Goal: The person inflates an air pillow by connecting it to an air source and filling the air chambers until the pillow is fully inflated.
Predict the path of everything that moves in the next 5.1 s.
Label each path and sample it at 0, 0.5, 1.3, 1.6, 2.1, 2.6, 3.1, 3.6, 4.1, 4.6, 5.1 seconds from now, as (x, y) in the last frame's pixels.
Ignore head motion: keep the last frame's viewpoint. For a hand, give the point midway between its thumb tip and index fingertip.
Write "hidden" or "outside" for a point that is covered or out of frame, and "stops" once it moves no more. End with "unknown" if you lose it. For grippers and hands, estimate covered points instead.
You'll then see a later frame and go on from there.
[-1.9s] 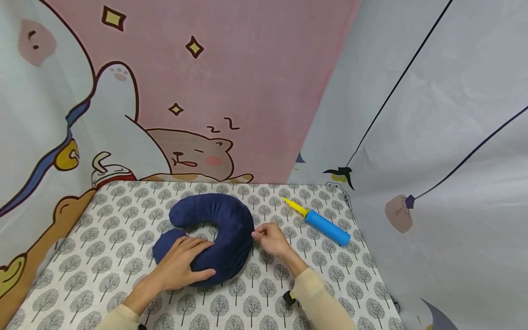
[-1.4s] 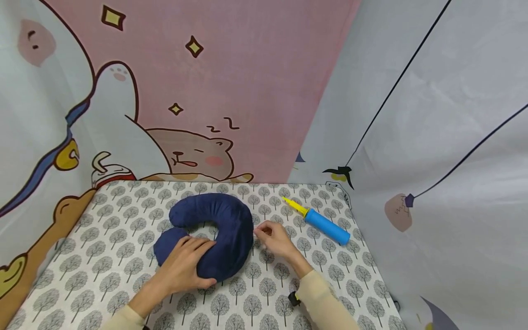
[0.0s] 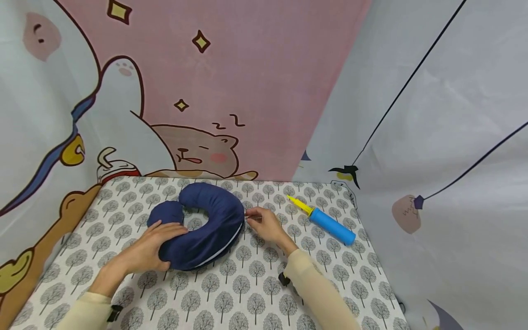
left hand: (185, 249) (184, 251) (237, 209) (248, 204) (251, 210) (246, 208) (239, 196) (241, 199) (249, 209) (248, 209) (237, 193)
right hand: (252, 218) (250, 218) (250, 217) (250, 216) (250, 215) (249, 215) (241, 224) (244, 220) (249, 213) (250, 213) (246, 228)

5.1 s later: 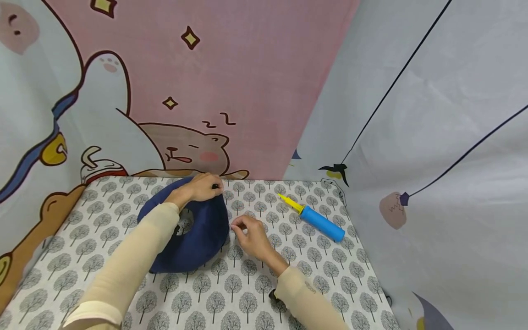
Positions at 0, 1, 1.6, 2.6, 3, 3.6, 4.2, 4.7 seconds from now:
navy blue U-shaped neck pillow: (188, 225) (194, 223) (195, 222) (197, 219) (201, 220) (202, 218) (204, 219) (212, 217)
left hand: (228, 192) (244, 211) (242, 204) (246, 198) (222, 192) (187, 194) (185, 196) (186, 206)
right hand: (237, 227) (246, 213) (246, 217) (249, 223) (254, 225) (243, 226) (241, 224) (258, 210)

